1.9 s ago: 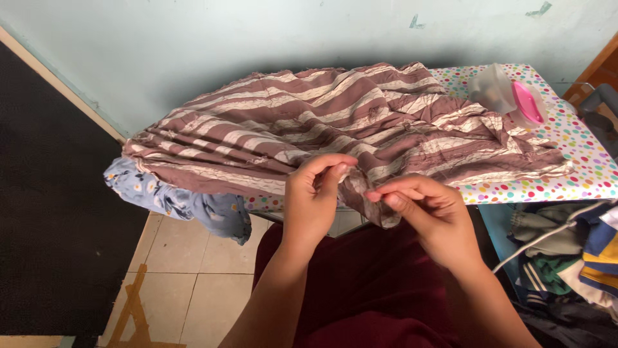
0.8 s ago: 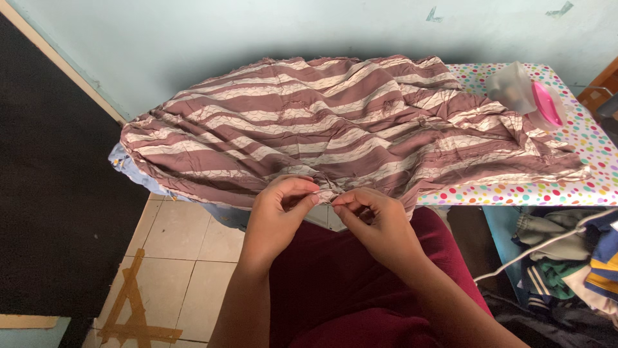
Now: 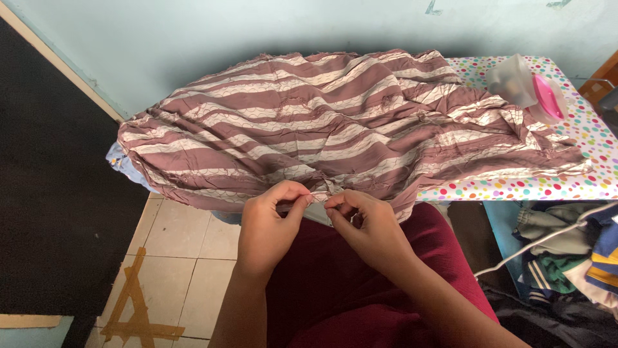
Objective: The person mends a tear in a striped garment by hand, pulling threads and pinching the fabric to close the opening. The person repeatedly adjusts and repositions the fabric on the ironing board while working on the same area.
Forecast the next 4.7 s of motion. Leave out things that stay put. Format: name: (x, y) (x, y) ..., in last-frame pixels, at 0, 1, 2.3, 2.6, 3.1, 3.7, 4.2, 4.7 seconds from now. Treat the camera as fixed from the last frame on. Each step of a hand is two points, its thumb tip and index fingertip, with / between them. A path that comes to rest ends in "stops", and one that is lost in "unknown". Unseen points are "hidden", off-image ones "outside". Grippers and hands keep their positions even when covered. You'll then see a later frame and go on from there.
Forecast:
sewing needle with thread: (321, 196) (323, 198) (322, 195) (333, 188) (345, 186) (323, 194) (325, 191) hidden
left hand: (308, 195)/(305, 192) (315, 193)/(312, 189) (316, 199)/(315, 193) (319, 200)/(320, 198) (318, 204)/(320, 201) (316, 202)/(315, 197) stops
right hand: (332, 214)/(331, 204) (331, 207)/(330, 202) (327, 193)/(325, 194) (341, 179)/(338, 182) (357, 173)/(355, 174) (339, 194)/(328, 184) (342, 197)/(338, 188) (340, 202)/(335, 189)

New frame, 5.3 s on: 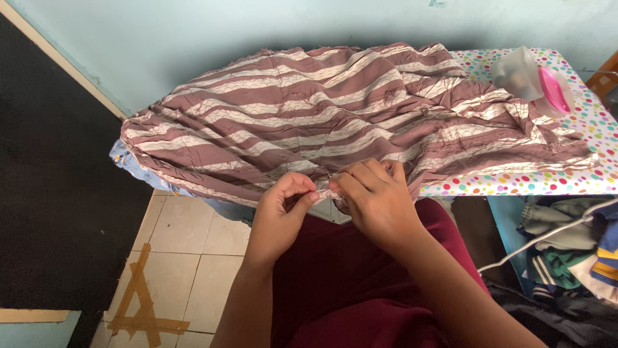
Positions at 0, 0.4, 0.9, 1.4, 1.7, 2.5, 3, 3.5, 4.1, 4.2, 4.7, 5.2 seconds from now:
sewing needle with thread: hidden hidden hidden hidden hidden (311, 195) (309, 197) (318, 197) (315, 185) (315, 186) (317, 183) (320, 180)
left hand: (317, 196)/(314, 192) (315, 197)/(311, 183) (326, 202)/(328, 196) (335, 203)/(333, 201) (328, 204)/(326, 195) (317, 201)/(320, 181) (313, 200)/(311, 192) (314, 202)/(318, 185) (310, 204)/(315, 184) (309, 204)/(312, 183) (306, 198)/(304, 179) (307, 193)/(305, 180)
right hand: (340, 192)/(337, 184) (333, 195)/(329, 189) (346, 177)/(337, 184) (345, 190)/(340, 199) (349, 189)/(340, 188) (338, 189)/(331, 182) (338, 187)/(332, 179) (339, 201)/(329, 190) (335, 191)/(323, 186) (332, 191)/(322, 185) (334, 191)/(321, 182) (342, 190)/(326, 179)

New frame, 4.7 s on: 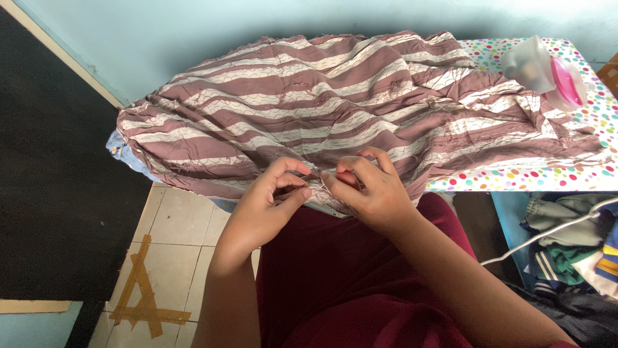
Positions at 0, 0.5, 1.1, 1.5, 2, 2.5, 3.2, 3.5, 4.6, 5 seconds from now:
left hand: (309, 194)/(308, 174) (310, 188)/(309, 175) (310, 188)/(311, 175) (311, 189)/(312, 176) (311, 191)/(312, 174) (321, 194)/(318, 176) (333, 201)/(328, 185) (342, 203)/(331, 179) (334, 208)/(333, 215) (322, 229)/(326, 234)
right hand: (338, 187)/(326, 178) (347, 186)/(331, 174) (332, 187)/(327, 185) (329, 189)/(325, 185) (329, 189)/(329, 181) (332, 194)/(333, 182) (340, 180)/(336, 187) (341, 182)/(336, 190) (347, 181)/(342, 193) (343, 233)/(346, 240)

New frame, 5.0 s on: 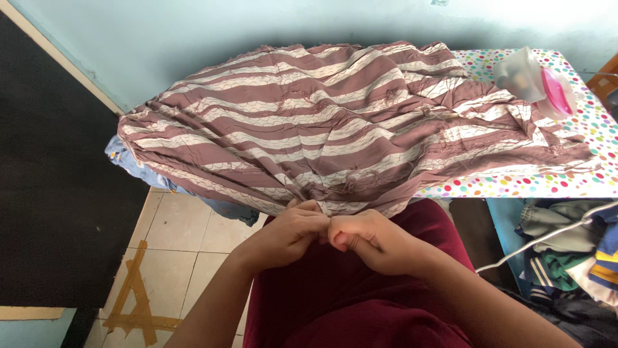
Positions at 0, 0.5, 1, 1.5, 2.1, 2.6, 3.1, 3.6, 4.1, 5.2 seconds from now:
brown and cream striped garment: (333, 124) (328, 129) (327, 127) (350, 124) (344, 118) (336, 109) (339, 115) (326, 117) (316, 116) (289, 142)
left hand: (317, 234)/(322, 239) (265, 215)/(273, 222) (315, 211)/(327, 179) (349, 115)/(357, 102) (355, 127)/(362, 127) (351, 125)/(358, 124) (318, 146)/(321, 126) (252, 141)/(259, 140) (129, 128)/(128, 132) (406, 180)/(396, 170)
right hand: (338, 238)/(341, 245) (370, 224)/(368, 234) (402, 192)/(390, 185) (557, 116)/(559, 114) (520, 98)/(527, 98) (450, 124)/(441, 119) (362, 156)/(356, 143) (366, 170)/(362, 155) (481, 165)/(472, 134) (392, 225)/(390, 196)

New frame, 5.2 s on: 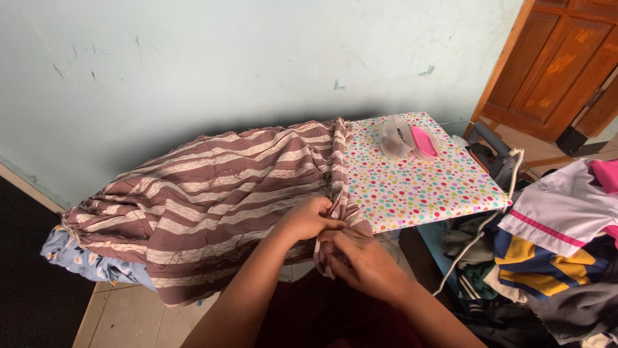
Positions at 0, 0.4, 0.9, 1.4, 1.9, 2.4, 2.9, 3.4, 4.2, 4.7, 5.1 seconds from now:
brown and cream striped garment: (237, 203) (237, 198) (250, 197) (256, 199) (263, 206) (259, 207) (254, 205) (243, 200) (251, 197) stops
left hand: (343, 218)/(335, 211) (337, 213)/(340, 213) (265, 219)/(283, 210) (285, 242)/(305, 234) (273, 218)/(298, 206) (263, 234)/(283, 224) (298, 252)/(313, 247) (259, 184)/(287, 181) (273, 204)/(269, 193) (263, 232)/(281, 218) (278, 245)/(293, 242)
right hand: (334, 259)/(327, 235) (343, 223)/(348, 220) (402, 230)/(394, 225) (379, 241)/(356, 236) (403, 213)/(384, 203) (408, 224)/(391, 214) (348, 264)/(326, 273) (368, 182)/(357, 176) (356, 209)/(349, 194) (331, 228)/(300, 237) (344, 210)/(328, 208)

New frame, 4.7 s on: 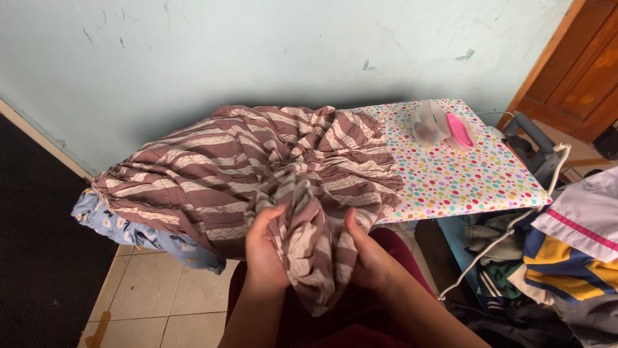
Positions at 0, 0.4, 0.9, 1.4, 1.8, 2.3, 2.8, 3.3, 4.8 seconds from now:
brown and cream striped garment: (270, 182) (270, 178) (267, 182) (270, 185) (272, 186) (268, 188) (274, 191) (274, 190) (273, 204)
left hand: (280, 214)/(298, 200) (293, 228)/(307, 225) (287, 231)/(300, 228) (246, 225)/(266, 207) (242, 229)/(235, 215) (237, 225)/(243, 208) (299, 241)/(322, 239) (286, 221)/(293, 210) (260, 181)/(267, 182)
right hand: (349, 213)/(316, 220) (363, 195)/(346, 193) (366, 217)/(355, 213) (375, 215)/(370, 201) (386, 215)/(375, 204) (387, 211)/(374, 202) (382, 231)/(363, 223) (358, 298)/(346, 257) (389, 276)/(387, 254)

